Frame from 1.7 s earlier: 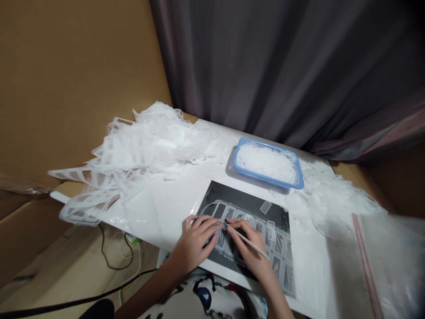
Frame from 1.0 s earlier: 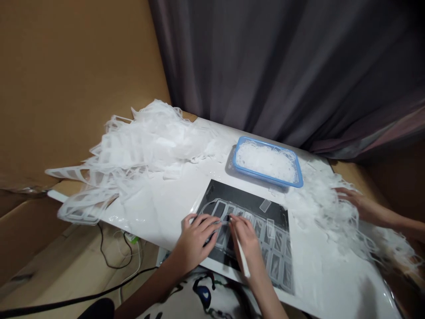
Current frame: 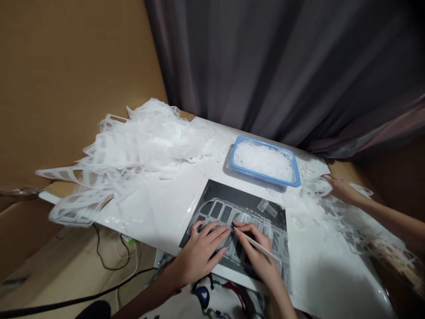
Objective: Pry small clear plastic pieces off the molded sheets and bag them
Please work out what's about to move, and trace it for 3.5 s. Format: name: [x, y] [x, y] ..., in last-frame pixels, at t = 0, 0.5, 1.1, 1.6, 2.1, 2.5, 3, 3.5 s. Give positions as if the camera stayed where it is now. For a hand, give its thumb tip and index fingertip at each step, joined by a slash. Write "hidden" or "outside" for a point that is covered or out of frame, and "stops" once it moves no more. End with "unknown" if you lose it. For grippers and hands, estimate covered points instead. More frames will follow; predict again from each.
white pen-shaped craft knife: [256, 245] [255, 246] [257, 253] [277, 249] [269, 251] [268, 256] [255, 265] [279, 252]
left hand: [223, 249]/[233, 232] [225, 247]/[232, 233] [224, 246]/[232, 233] [233, 252]/[239, 235] stops
right hand: [239, 232]/[236, 233] [238, 233]/[234, 234] [248, 228]/[243, 224] [257, 232]/[256, 233] [250, 238]/[248, 240] [249, 239]/[246, 241] [245, 238]/[239, 236] [268, 227]/[262, 224]

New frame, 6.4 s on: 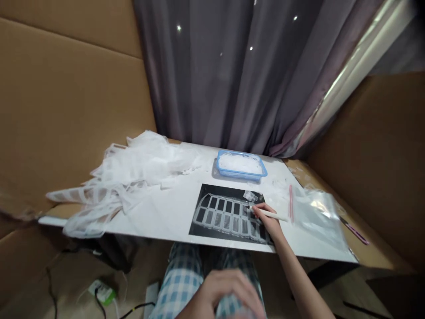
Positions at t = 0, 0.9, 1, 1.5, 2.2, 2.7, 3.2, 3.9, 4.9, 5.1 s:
white pen-shaped craft knife: [269, 214] [260, 201] [261, 200] [263, 207] [265, 223] [277, 204] [272, 207] [270, 214] [281, 203] [278, 205]
right hand: [254, 207]/[254, 211] [248, 203]/[250, 205] [248, 204]/[251, 206] [248, 210]/[250, 212] [248, 214]/[246, 216] [266, 193]/[265, 192] [256, 209]/[257, 212] [255, 211]/[253, 212] [265, 204]/[269, 209] [263, 209]/[267, 212]

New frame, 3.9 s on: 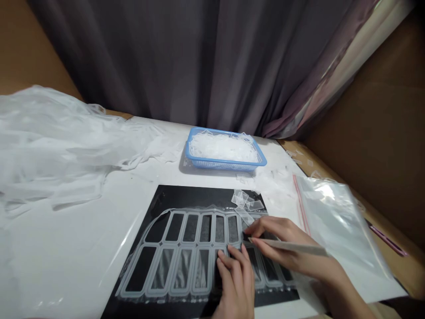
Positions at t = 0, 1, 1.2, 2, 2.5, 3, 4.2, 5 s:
white pen-shaped craft knife: [287, 246] [305, 222] [299, 224] [299, 233] [299, 234] [301, 239] [302, 242] [309, 215]
left hand: [247, 282]/[242, 251] [248, 281]/[255, 249] [256, 282]/[255, 252] [266, 284]/[258, 264] stops
right hand: [255, 240]/[252, 241] [273, 224]/[279, 230] [270, 233]/[276, 237] [268, 233]/[271, 237] [270, 240]/[273, 243] [267, 243]/[273, 245] [263, 228]/[269, 230] [284, 193]/[294, 198]

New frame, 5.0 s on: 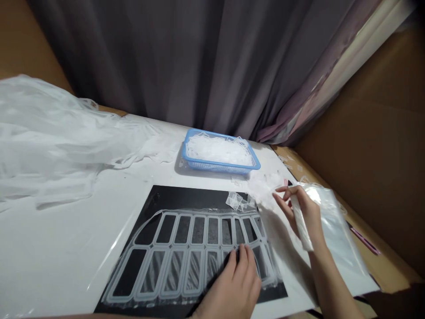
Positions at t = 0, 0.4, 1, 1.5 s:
white pen-shaped craft knife: [299, 217] [308, 230] [306, 259] [301, 287]
left hand: [257, 287]/[253, 265] outside/[259, 255] [272, 305]/[260, 247] [272, 305]/[259, 248]
right hand: [276, 196]/[286, 201] [282, 204]/[276, 199] [275, 250]/[268, 250] [273, 256]/[260, 249]

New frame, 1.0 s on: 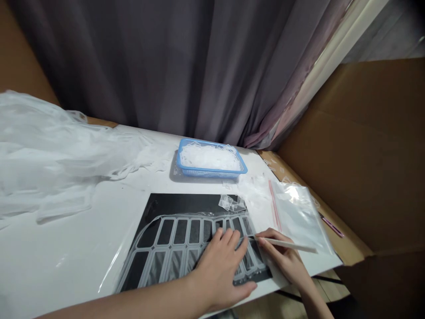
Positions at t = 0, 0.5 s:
white pen-shaped craft knife: [284, 244] [280, 265]

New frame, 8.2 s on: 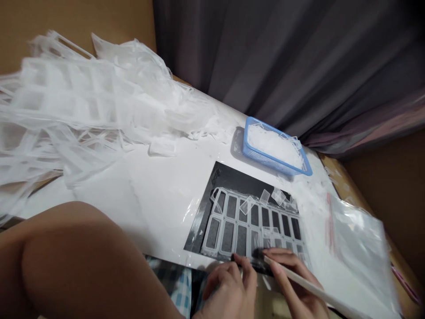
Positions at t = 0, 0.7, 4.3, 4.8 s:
white pen-shaped craft knife: [305, 284] [292, 292] [319, 286] [341, 318]
right hand: [275, 264]/[269, 259] [268, 272]/[260, 266] [285, 270]/[279, 270] [303, 273]/[293, 259]

